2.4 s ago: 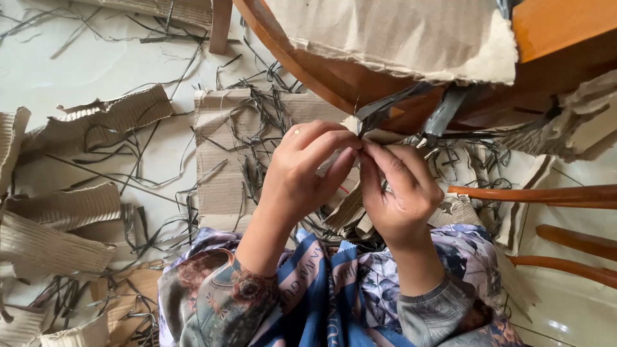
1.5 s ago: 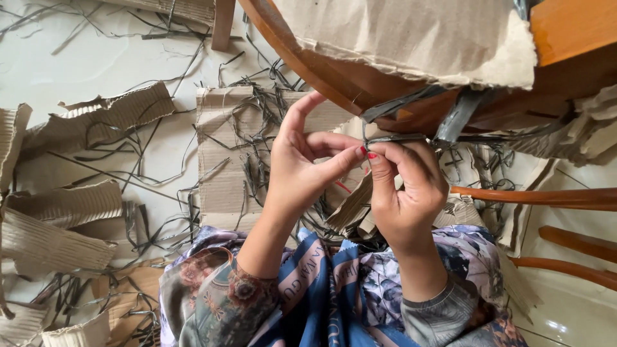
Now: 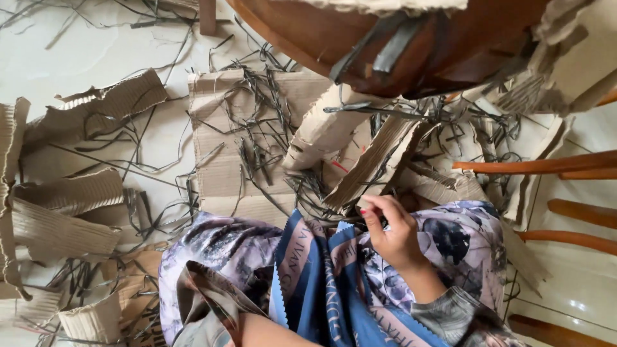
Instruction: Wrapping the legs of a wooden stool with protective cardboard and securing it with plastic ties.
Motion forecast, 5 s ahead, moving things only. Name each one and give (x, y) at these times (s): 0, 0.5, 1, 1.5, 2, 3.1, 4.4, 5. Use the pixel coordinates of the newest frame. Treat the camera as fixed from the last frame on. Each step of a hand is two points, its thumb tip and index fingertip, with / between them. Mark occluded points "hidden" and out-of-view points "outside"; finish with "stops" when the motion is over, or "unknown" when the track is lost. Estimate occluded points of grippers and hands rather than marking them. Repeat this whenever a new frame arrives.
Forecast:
gray plastic tie: hidden hidden hidden hidden (307, 211) (320, 212) (481, 154) (343, 146)
corrugated cardboard leg wrap: (323, 130) (323, 130) (323, 130) (323, 130) (323, 130) (323, 130) (323, 130) (342, 139)
right hand: (362, 208)/(363, 196) (320, 222)/(318, 217) (329, 221)/(329, 202) (304, 200)/(310, 201) (313, 215)/(313, 217) (358, 231)/(358, 185) (493, 179)/(506, 166) (361, 140)/(350, 132)

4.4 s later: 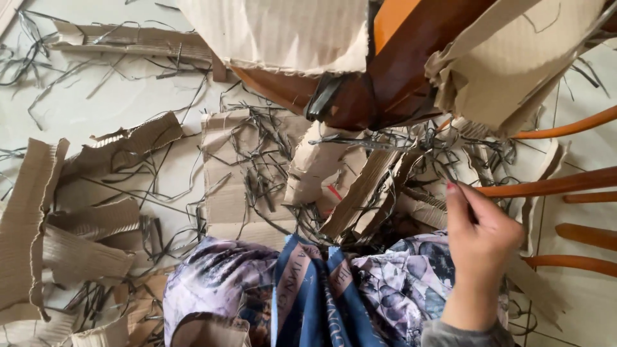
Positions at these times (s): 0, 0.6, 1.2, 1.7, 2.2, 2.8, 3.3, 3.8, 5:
gray plastic tie: (439, 169) (325, 168) (273, 153) (331, 186) (326, 181) (325, 172) (330, 179) (308, 171) (312, 170)
left hand: (300, 285)/(310, 283) (311, 146)/(311, 145) (291, 148)/(293, 140) (318, 175)/(318, 173) (323, 174)/(329, 173) (316, 185)/(320, 187) (311, 176)/(315, 177) (284, 134)/(294, 152) (307, 167)/(305, 164)
right hand: (451, 191)/(460, 179) (339, 162)/(329, 155) (341, 158)/(340, 159) (336, 177)/(329, 174) (327, 182)/(321, 178) (331, 176)/(325, 169) (339, 168)/(319, 176) (306, 192)/(310, 199) (303, 199)/(308, 205)

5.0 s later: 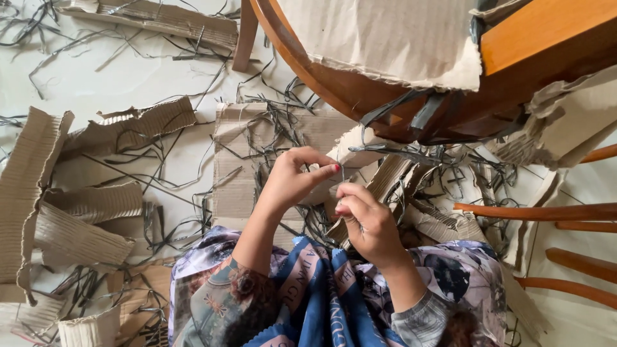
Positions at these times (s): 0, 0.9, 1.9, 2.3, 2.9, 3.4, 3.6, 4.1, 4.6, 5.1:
gray plastic tie: hidden hidden hidden hidden hidden hidden hidden (374, 227) (386, 221) (359, 216)
left hand: (337, 171)/(335, 168) (336, 176)/(337, 167) (334, 178)/(332, 170) (337, 175)/(337, 171) (326, 150)/(328, 150) (314, 187)/(315, 170) (345, 260)/(344, 248) (346, 254)/(351, 246) (352, 238)/(359, 233) (356, 202)/(350, 212)
right hand: (336, 205)/(338, 211) (337, 182)/(349, 176) (342, 175)/(346, 171) (346, 174)/(353, 170) (351, 187)/(367, 198) (402, 200)/(408, 199) (395, 234)/(394, 228) (372, 236)/(373, 226) (402, 222)/(400, 210) (371, 234)/(371, 225)

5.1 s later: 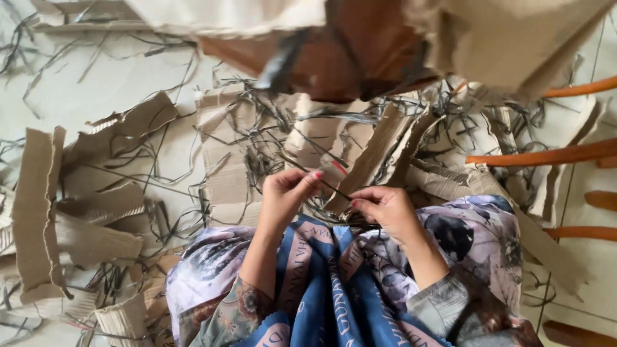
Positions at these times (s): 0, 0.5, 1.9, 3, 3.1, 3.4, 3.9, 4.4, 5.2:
gray plastic tie: (333, 188) (347, 152) (313, 162) (323, 161) (330, 166) (336, 162) (319, 171) (318, 178) (294, 169)
left hand: (321, 174)/(318, 185) (262, 147)/(267, 144) (288, 170)/(289, 165) (316, 180)/(317, 157) (317, 179)/(318, 159) (319, 179)/(320, 158) (321, 171)/(318, 163) (312, 173)/(313, 164) (287, 164)/(290, 158)
right hand: (351, 204)/(351, 195) (401, 162)/(400, 158) (334, 167)/(335, 165) (338, 170)/(339, 169) (348, 165)/(348, 162) (362, 144)/(360, 143) (351, 179)/(347, 177) (319, 189)/(317, 189) (294, 188)/(291, 187)

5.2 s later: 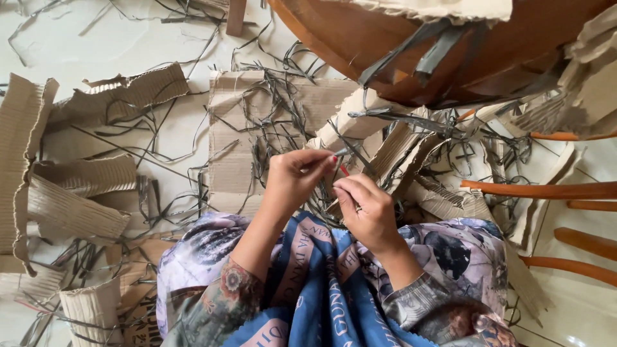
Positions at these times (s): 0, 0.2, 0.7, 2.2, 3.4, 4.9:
gray plastic tie: (338, 166) (342, 171) (329, 172) (321, 153) (324, 165) (321, 152)
left hand: (331, 160)/(335, 154) (329, 172)/(339, 167) (328, 177)/(334, 179) (297, 124)/(308, 134) (319, 156)/(320, 156) (317, 154)/(315, 151)
right hand: (336, 185)/(333, 184) (331, 189)/(328, 187) (329, 178)/(334, 170) (343, 173)/(344, 174) (321, 182)/(320, 180) (317, 158)/(323, 156)

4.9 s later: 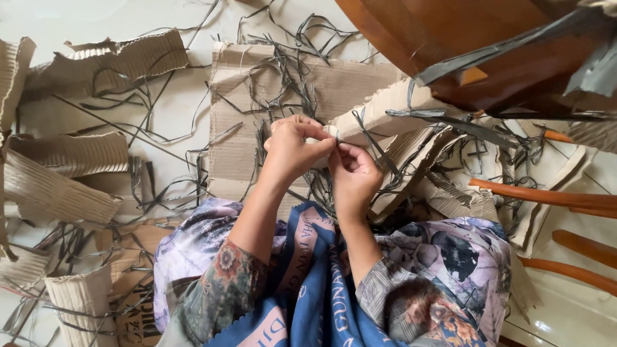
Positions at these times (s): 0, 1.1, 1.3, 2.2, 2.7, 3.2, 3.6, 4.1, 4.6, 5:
gray plastic tie: (335, 141) (336, 142) (336, 142) (339, 145) (342, 154) stops
left hand: (331, 144)/(329, 140) (333, 143)/(330, 139) (330, 147)/(333, 137) (332, 144)/(329, 139) (334, 134)/(332, 128) (282, 159)/(283, 158) (328, 133)/(324, 119) (281, 139)/(276, 131) (251, 139)/(250, 134) (252, 137)/(253, 133)
right hand: (330, 147)/(337, 145) (339, 145)/(345, 147) (341, 148)/(351, 152) (339, 156)/(346, 160) (349, 175)/(359, 185) (368, 228)/(367, 224) (338, 230)/(335, 225) (316, 211)/(315, 206) (265, 155)/(267, 134) (263, 129)/(275, 103)

